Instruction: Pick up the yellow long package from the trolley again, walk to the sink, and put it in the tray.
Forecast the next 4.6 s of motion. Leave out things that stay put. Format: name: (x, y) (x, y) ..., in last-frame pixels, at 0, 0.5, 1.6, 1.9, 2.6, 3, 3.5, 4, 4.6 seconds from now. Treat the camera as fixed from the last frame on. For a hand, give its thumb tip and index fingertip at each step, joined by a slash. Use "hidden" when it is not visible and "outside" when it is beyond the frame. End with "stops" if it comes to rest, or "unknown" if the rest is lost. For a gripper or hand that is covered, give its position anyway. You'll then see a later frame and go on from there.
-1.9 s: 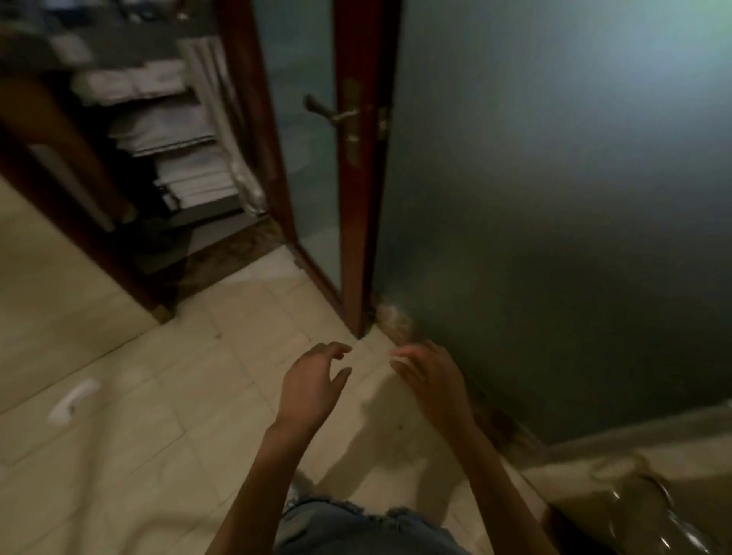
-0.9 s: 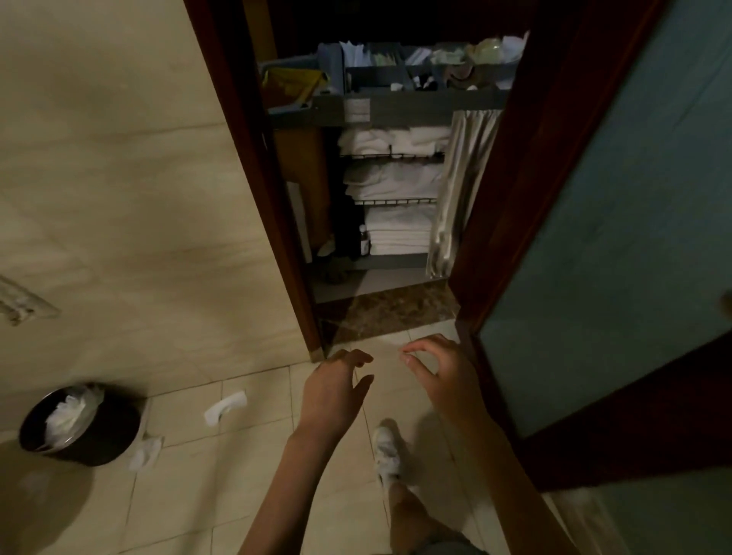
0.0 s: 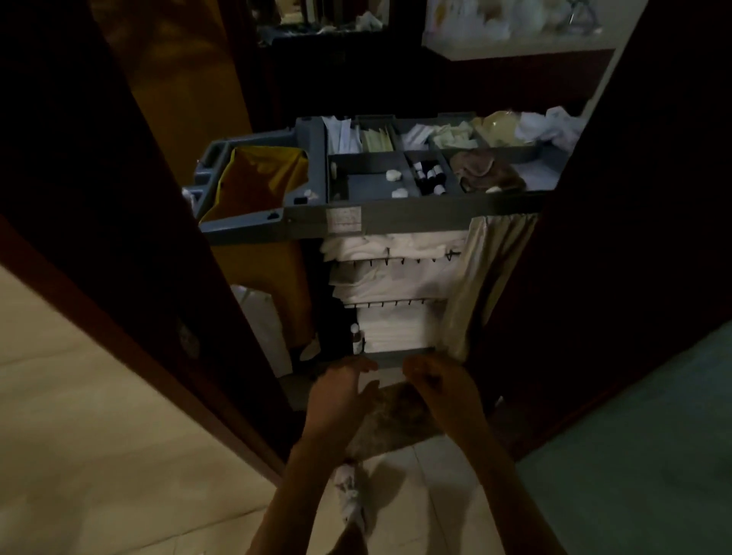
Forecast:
long yellow packet: hidden hidden hidden hidden hidden (373, 136) (346, 144) (356, 151) (354, 153)
left hand: (376, 379)/(381, 365) (349, 272)/(354, 262) (356, 183)/(360, 171) (360, 167)/(364, 155) (359, 166)/(363, 155) (363, 162)/(364, 152) (356, 155)/(364, 153) stops
right hand: (408, 371)/(404, 369) (364, 264)/(361, 263) (370, 166)/(370, 167) (378, 145)/(377, 143) (389, 150)/(389, 152) (388, 143)/(389, 144) (362, 162)/(356, 156) (387, 149)/(385, 145) (391, 132)/(385, 134)

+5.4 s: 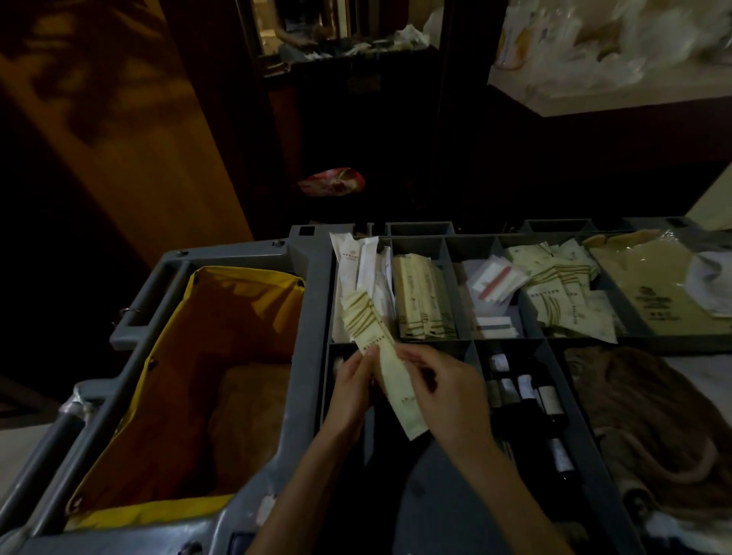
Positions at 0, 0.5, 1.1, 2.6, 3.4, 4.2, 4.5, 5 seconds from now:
long yellow packet: (379, 362) (414, 391) outside hidden hidden hidden hidden hidden
long yellow packet: (389, 366) (422, 398) outside hidden hidden hidden hidden hidden
left hand: (374, 348)/(391, 348) (416, 375)/(432, 393) outside unknown
right hand: (406, 360)/(395, 341) (421, 429)/(431, 405) outside unknown

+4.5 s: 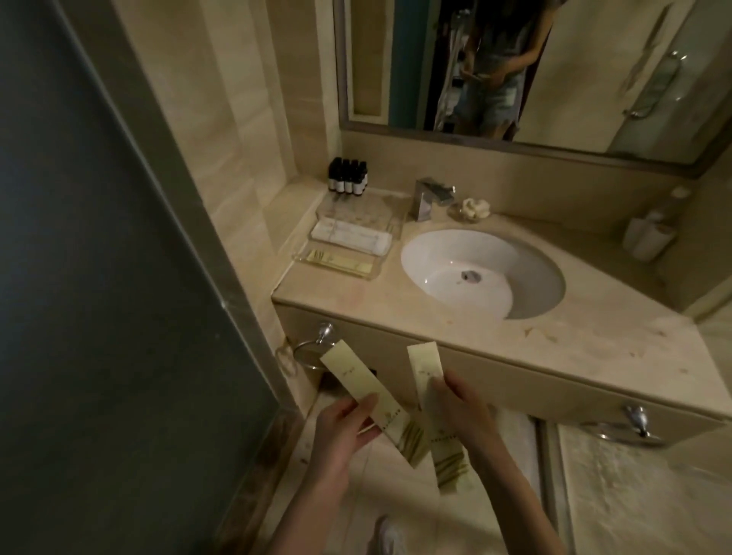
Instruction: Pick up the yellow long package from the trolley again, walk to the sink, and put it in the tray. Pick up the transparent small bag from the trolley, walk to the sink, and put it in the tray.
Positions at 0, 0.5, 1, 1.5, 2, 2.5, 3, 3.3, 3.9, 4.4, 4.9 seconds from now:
long yellow packet: (375, 402) (345, 335) (325, 274) (319, 274) (326, 271) (327, 263) (335, 266) (333, 272) (336, 268) (336, 268) hidden
long yellow packet: (439, 415) (391, 295) (346, 239) (330, 253) hidden hidden hidden hidden hidden hidden hidden
left hand: (375, 403)/(374, 393) (349, 326)/(349, 327) (323, 264)/(325, 266) (319, 262)/(319, 261) (326, 260)/(327, 257) (327, 257)/(327, 258) (325, 272)/(323, 267) (328, 268)/(324, 266) (322, 272)/(318, 267) (282, 326)/(279, 322) (284, 516)/(269, 514)
right hand: (431, 378)/(419, 387) (381, 283)/(382, 278) (346, 234)/(340, 230) (332, 250)/(329, 246) (331, 258)/(329, 255) (326, 243)/(322, 242) (340, 253)/(333, 247) (341, 263)/(335, 256) (343, 257)/(338, 248) (317, 276)/(311, 276) (269, 428)/(262, 437)

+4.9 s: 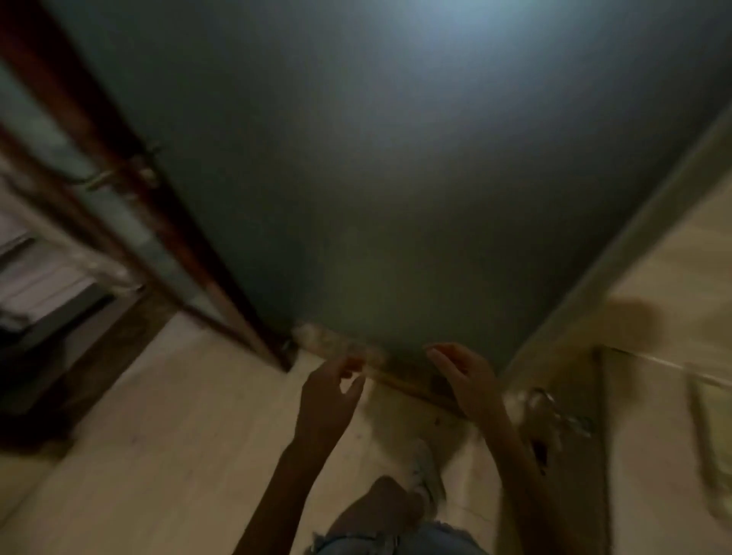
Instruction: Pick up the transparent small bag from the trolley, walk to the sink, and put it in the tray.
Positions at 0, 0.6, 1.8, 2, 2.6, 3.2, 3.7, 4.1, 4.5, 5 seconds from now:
left hand: (364, 375)/(367, 363) (151, 448)/(149, 429) outside outside outside outside outside outside outside outside
right hand: (433, 355)/(425, 351) (197, 386)/(191, 381) outside outside outside outside outside outside outside outside

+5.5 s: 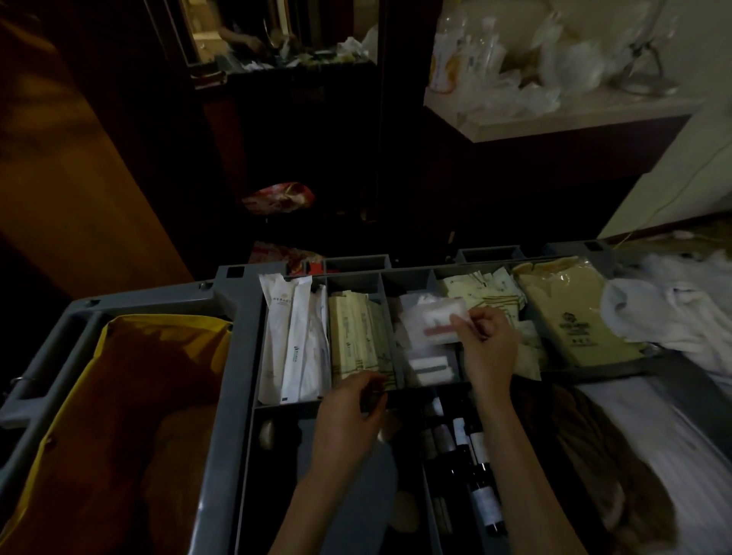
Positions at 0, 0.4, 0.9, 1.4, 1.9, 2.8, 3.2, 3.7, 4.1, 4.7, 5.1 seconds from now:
small transparent bag with red strip: (436, 323) (377, 343) (338, 405) (332, 412) (357, 428) (354, 425) (335, 428) (333, 430) (341, 430) (416, 411) (513, 483)
small transparent bag with red strip: hidden (427, 319) (427, 319) (427, 319) (419, 317) (401, 364) (340, 415) (350, 422) (367, 448) (481, 446) outside
left hand: (384, 395)/(390, 377) (369, 374)/(371, 361) (330, 408)/(337, 402) (326, 420)/(331, 420) (348, 430)/(354, 428) (345, 427)/(350, 413) (323, 408)/(342, 418) (333, 425)/(334, 404) (344, 430)/(347, 415) (422, 418)/(385, 348) (535, 533)/(572, 514)
right hand: (454, 317)/(466, 321) (392, 354)/(399, 339) (339, 426)/(343, 425) (360, 382)/(359, 377) (417, 333)/(429, 298) (394, 359)/(396, 361) (366, 432)/(354, 436) (396, 440)/(361, 396) (374, 429)/(367, 398) (483, 450)/(495, 431) outside

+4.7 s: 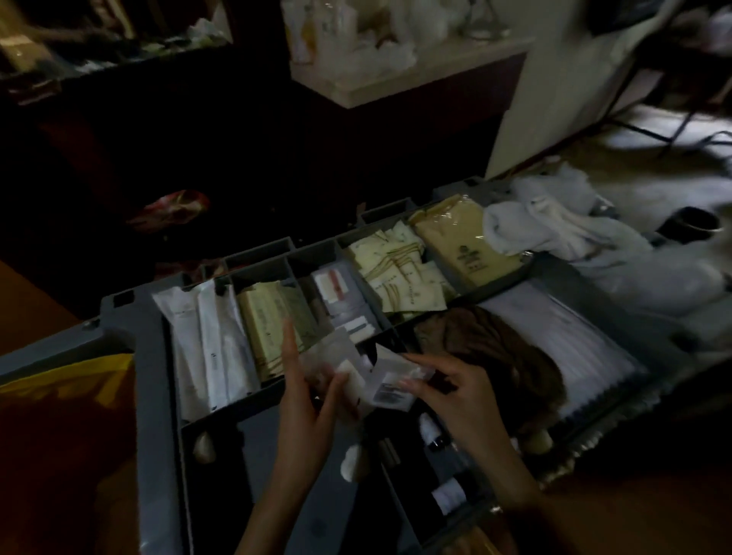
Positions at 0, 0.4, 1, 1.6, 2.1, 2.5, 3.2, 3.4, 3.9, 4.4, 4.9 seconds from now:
small transparent bag with red strip: (336, 371) (426, 403) outside outside hidden hidden hidden hidden hidden hidden hidden
small transparent bag with red strip: (395, 379) (479, 465) outside hidden hidden hidden hidden hidden hidden hidden hidden
left hand: (340, 374)/(286, 322) (445, 429)/(467, 402) outside outside unknown
right hand: (400, 381)/(404, 362) (486, 456)/(493, 455) outside outside unknown

